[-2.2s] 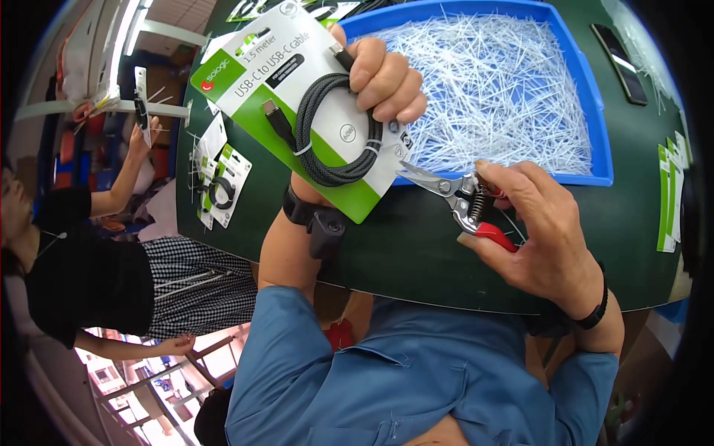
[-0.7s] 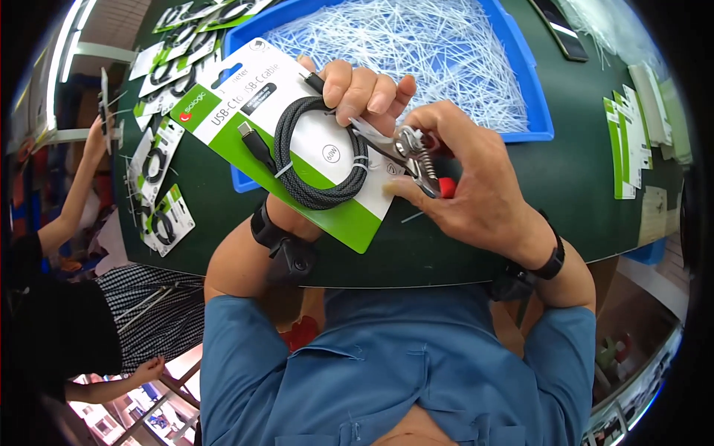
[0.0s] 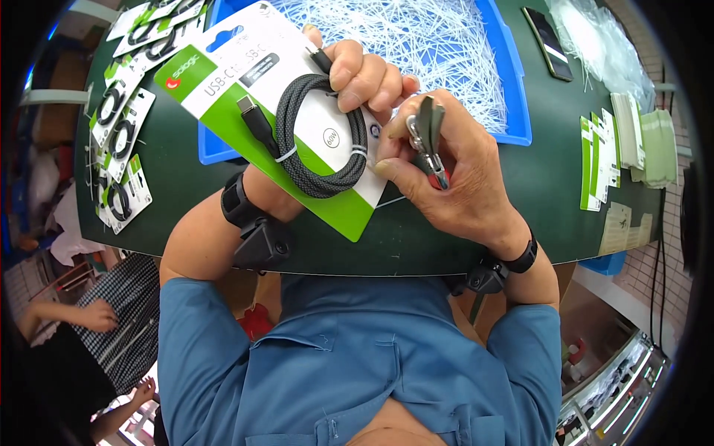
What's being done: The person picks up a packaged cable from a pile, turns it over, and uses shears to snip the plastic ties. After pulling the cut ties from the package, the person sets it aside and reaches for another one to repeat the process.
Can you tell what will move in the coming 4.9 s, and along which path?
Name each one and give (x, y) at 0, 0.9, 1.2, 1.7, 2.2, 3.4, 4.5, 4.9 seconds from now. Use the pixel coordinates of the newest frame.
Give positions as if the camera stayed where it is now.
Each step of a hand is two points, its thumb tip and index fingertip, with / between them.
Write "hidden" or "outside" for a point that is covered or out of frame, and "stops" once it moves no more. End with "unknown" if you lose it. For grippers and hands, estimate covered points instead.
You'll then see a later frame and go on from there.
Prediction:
red-handled metal shears: (428, 143) (494, 85) (490, 87) (493, 86) (475, 89) (468, 93) (426, 88) (428, 89)
USB-C cable on green-and-white card: (284, 117) (157, 142) (148, 243) (163, 293) hidden hidden hidden hidden
USB-C cable on green-and-white card: (114, 100) (114, 100) (114, 100) (114, 100) (121, 87) (126, 29) (332, 47) (338, 46)
left hand: (331, 31)/(329, 86) (130, 57)/(181, 127) (98, 222)/(149, 229) (92, 263)/(113, 260) (130, 107)/(106, 94) (112, 45)/(116, 30) (304, 26)/(317, 5) (317, 31)/(337, 9)
right hand: (381, 161)/(397, 133) (479, 93)/(493, 70) (471, 97)/(482, 70) (470, 95)/(481, 65) (456, 103)/(469, 66) (456, 126)/(471, 62) (430, 127)/(443, 56) (433, 125)/(450, 55)

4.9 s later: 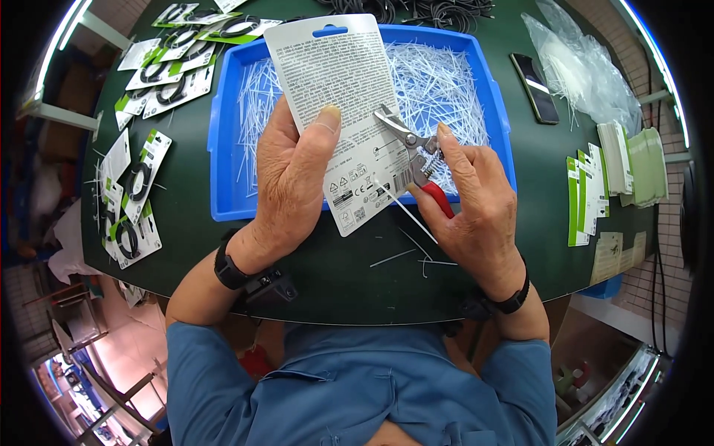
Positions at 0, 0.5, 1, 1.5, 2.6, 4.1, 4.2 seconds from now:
red-handled metal shears: (421, 156) (415, 165) (403, 189) (398, 184) (389, 186) (364, 218) (365, 217)
USB-C cable on green-and-white card: (344, 123) (338, 135) (305, 114) (307, 116) (343, 124) (230, 147) (233, 147)
left hand: (327, 111)/(343, 86) (324, 115)/(341, 94) (277, 82)/(300, 66) (279, 92)/(308, 73) (327, 111)/(343, 88) (268, 48)/(278, 135) (273, 49)/(281, 137)
right hand: (426, 188)/(439, 126) (414, 197)/(425, 136) (413, 213)/(407, 153) (412, 212)/(406, 153) (395, 215)/(398, 150) (390, 243)/(375, 182) (394, 243)/(377, 182)

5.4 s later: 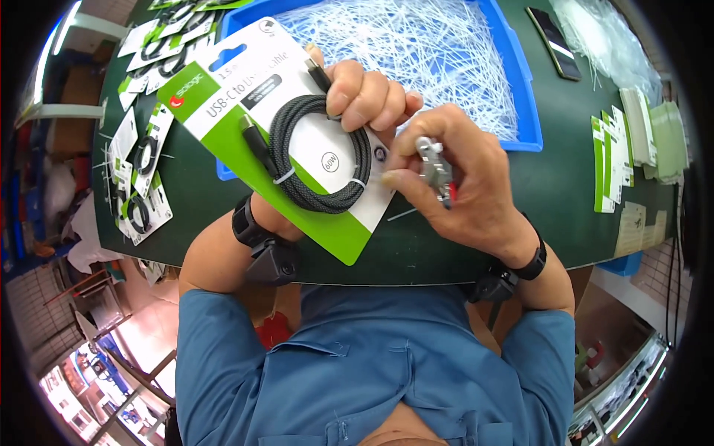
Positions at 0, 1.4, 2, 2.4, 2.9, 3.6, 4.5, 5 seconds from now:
red-handled metal shears: (435, 169) (500, 92) (491, 101) (470, 98) (468, 94) (477, 96) (451, 90) (446, 91)
USB-C cable on green-and-white card: (150, 149) (164, 141) (222, 77) (400, 35) (422, 40) (363, 3) (360, 48) (354, 52)
left hand: (313, 50)/(324, 108) (163, 166)/(147, 162) (173, 126)/(166, 111) (343, 48)/(348, 10) (381, 52)/(369, 13) outside (346, 12)/(360, 3) (343, 26)/(357, 12)
right hand: (390, 169)/(408, 138) (484, 115)/(497, 60) (475, 133)/(485, 69) (457, 137)/(478, 62) (459, 133)/(473, 63) (457, 136)/(478, 61) (454, 132)/(480, 59) (452, 132)/(475, 64)

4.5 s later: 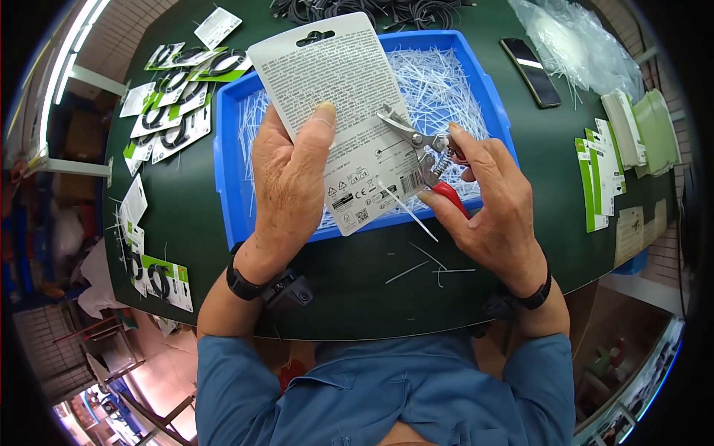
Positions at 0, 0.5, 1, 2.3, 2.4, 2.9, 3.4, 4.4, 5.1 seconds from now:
red-handled metal shears: (430, 157) (425, 159) (413, 182) (408, 187) (408, 186) (390, 189) (387, 194) (377, 233) (375, 227)
USB-C cable on green-and-white card: (344, 123) (336, 131) (302, 117) (302, 119) (303, 120) (329, 130) (287, 140) (202, 167) (226, 187)
left hand: (323, 106)/(336, 87) (321, 122)/(334, 98) (267, 94)/(286, 76) (272, 105)/(286, 81) (277, 105)/(290, 82) (305, 124)/(320, 92) unknown
right hand: (437, 194)/(453, 123) (434, 193)/(448, 131) (426, 212)/(426, 148) (420, 216)/(420, 155) (420, 215)/(421, 156) (404, 227)/(406, 155) (402, 226)/(400, 160) (401, 254)/(398, 190) (408, 251)/(391, 195)

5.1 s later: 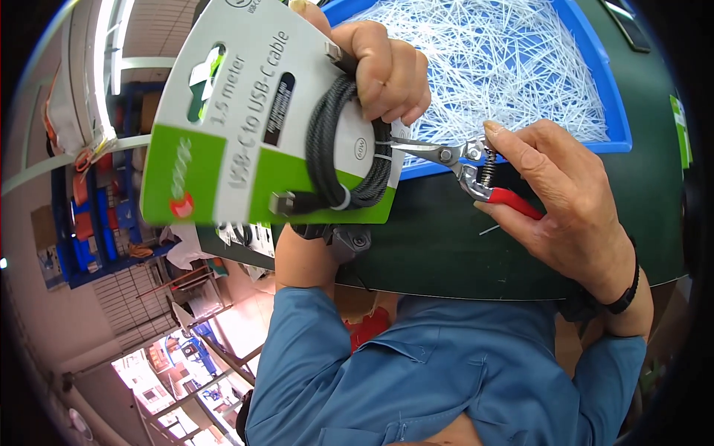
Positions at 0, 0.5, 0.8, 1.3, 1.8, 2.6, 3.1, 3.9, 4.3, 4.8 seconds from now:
red-handled metal shears: (469, 167) (518, 147) (504, 157) (576, 142) (593, 83) (573, 71) (557, 85) (543, 100) (526, 89) (525, 93)
USB-C cable on green-and-white card: (279, 120) (328, 126) (378, 145) (359, 139) (322, 124) hidden hidden hidden hidden hidden
USB-C cable on green-and-white card: (254, 236) (254, 236) (254, 236) (254, 236) (254, 236) (254, 236) (268, 259) (338, 57) (399, 32) (403, 45)
left hand: (310, 10)/(347, 102) (327, 35)/(354, 92) (397, 59)/(420, 117) (366, 45)/(388, 106) (258, 100)/(316, 136) (255, 270)/(240, 255) (265, 270)/(262, 245) (294, 58)/(320, 34) (362, 31)/(380, 5) (369, 49)/(390, 17)
right hand: (506, 200)/(486, 126) (506, 180)/(504, 112) (474, 185)/(492, 130) (495, 181)/(514, 127) (567, 94)/(576, 58) (558, 94)/(557, 53) (544, 108)/(551, 62) (537, 147)/(544, 54) (534, 138)/(543, 46) (527, 140)/(534, 48)

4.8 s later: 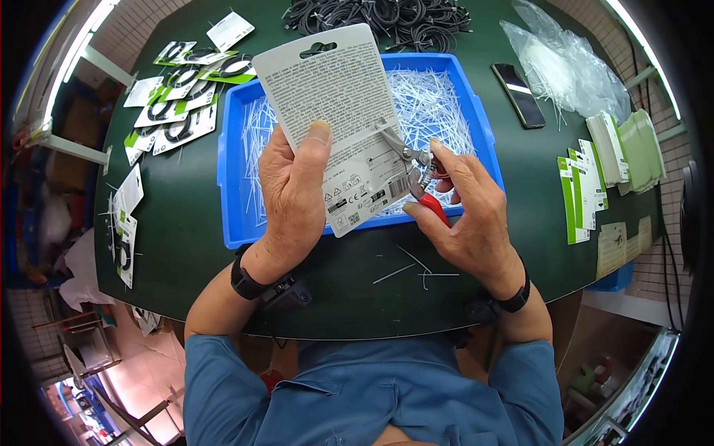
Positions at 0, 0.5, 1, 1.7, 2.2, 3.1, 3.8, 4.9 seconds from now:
red-handled metal shears: (418, 171) (416, 174) (410, 178) (401, 195) (395, 196) (385, 200) (390, 199) (370, 226)
USB-C cable on green-and-white card: (337, 128) (339, 137) (343, 146) (311, 123) (317, 130) (339, 143) (343, 144) (230, 152)
left hand: (316, 128)/(335, 105) (320, 137)/(340, 113) (329, 129)/(345, 114) (280, 105)/(303, 92) (286, 111)/(308, 97) (319, 133)/(341, 113) (327, 131)/(350, 114) (260, 88)/(274, 134)
right hand: (415, 206)/(432, 138) (413, 208)/(436, 140) (412, 205)/(424, 149) (410, 226)/(409, 162) (407, 225)/(405, 165) (394, 229)/(395, 166) (401, 226)/(399, 166) (390, 251)/(386, 189)

